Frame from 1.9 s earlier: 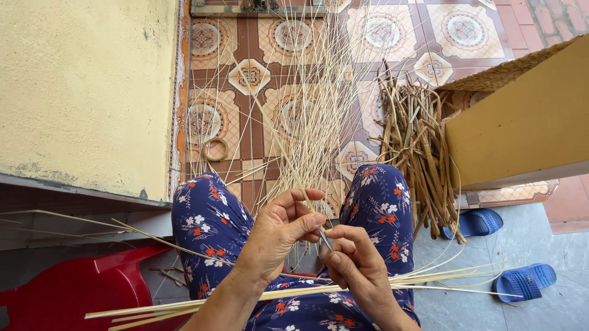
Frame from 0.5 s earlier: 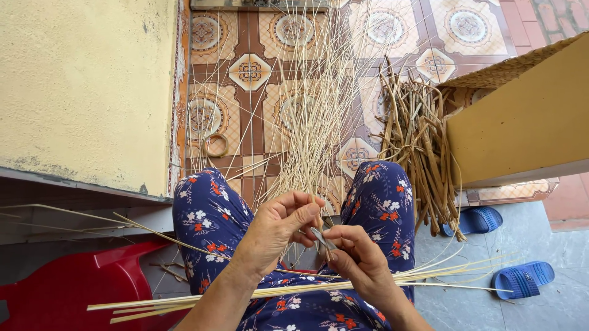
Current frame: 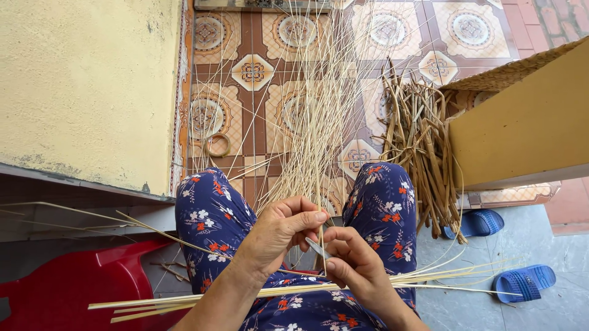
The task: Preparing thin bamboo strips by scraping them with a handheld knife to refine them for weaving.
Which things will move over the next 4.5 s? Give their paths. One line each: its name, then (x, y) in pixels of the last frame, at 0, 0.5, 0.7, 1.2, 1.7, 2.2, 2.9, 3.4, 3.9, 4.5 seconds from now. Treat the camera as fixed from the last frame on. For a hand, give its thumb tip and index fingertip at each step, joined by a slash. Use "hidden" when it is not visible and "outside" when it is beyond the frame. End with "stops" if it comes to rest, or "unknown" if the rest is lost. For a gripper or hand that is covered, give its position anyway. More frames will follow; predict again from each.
small knife with black handle: (326, 257) (338, 235) (332, 234) (336, 252) (331, 234) (340, 223) (328, 218) (342, 197) (327, 202) (322, 208)
long pale bamboo strip: (318, 198) (328, 197) (326, 197) (331, 188) (337, 188) (337, 196) (332, 188) (338, 190) (321, 201) (306, 201)
left hand: (319, 213)/(322, 217) (317, 217)/(329, 222) (318, 241)/(320, 239) (304, 267)/(302, 268) (300, 274)/(307, 270) (292, 271)/(290, 278) (306, 233)/(313, 239) (262, 281)/(267, 289) (301, 232)/(306, 236) (275, 234)/(285, 235)
right hand: (330, 262)/(324, 241) (336, 244)/(335, 222) (329, 239)/(330, 216) (325, 248)/(315, 224) (325, 233)/(320, 213) (337, 217)/(335, 200) (322, 220)/(319, 201) (339, 195)/(338, 185) (323, 207)/(319, 195) (316, 205)/(308, 190)

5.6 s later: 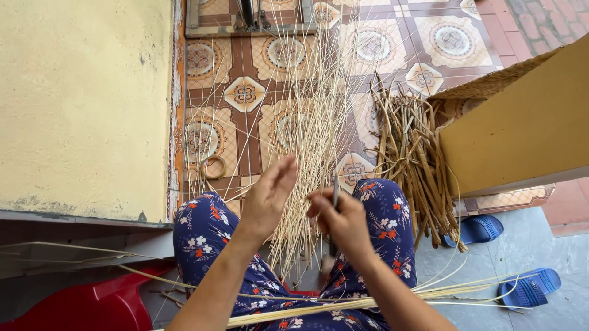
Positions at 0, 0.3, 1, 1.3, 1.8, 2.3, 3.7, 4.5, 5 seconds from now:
small knife with black handle: (334, 207) (330, 195) (344, 232) (324, 248) (408, 230) (483, 214) (412, 217) (354, 260) (357, 274)
thin curved bamboo strip: (202, 290) (214, 297) (283, 215) (278, 229) (298, 177) (475, 215) hidden (463, 314) (463, 314)
bundle of flat bamboo strips: (294, 313) (294, 313) (294, 313) (294, 313) (294, 313) (294, 313) (277, 238) (306, 255) (308, 283)
left hand: (292, 179)/(300, 165) (298, 309)/(299, 288) (252, 215)/(261, 216) (192, 217)/(201, 215) (126, 182)/(133, 181) (232, 188)/(233, 176) (262, 259)/(268, 253) (280, 271)/(283, 271) (282, 289)/(282, 291)
right hand: (315, 200)/(308, 201) (316, 178)/(313, 179) (336, 211)/(321, 208) (307, 247)/(309, 245) (446, 194)/(448, 194) (481, 186)/(471, 187) (398, 194)/(381, 184) (341, 233)/(332, 245) (343, 271)/(333, 283)

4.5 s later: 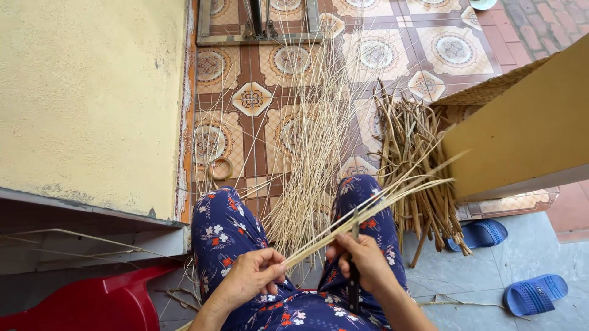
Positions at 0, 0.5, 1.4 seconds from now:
bundle of flat bamboo strips: (308, 250) (310, 277) (321, 283)
left hand: (283, 266)/(286, 267) (285, 284)/(284, 286) (269, 245)/(278, 248)
right hand: (342, 231)/(334, 243) (344, 265)/(334, 277) (336, 253)/(324, 253)

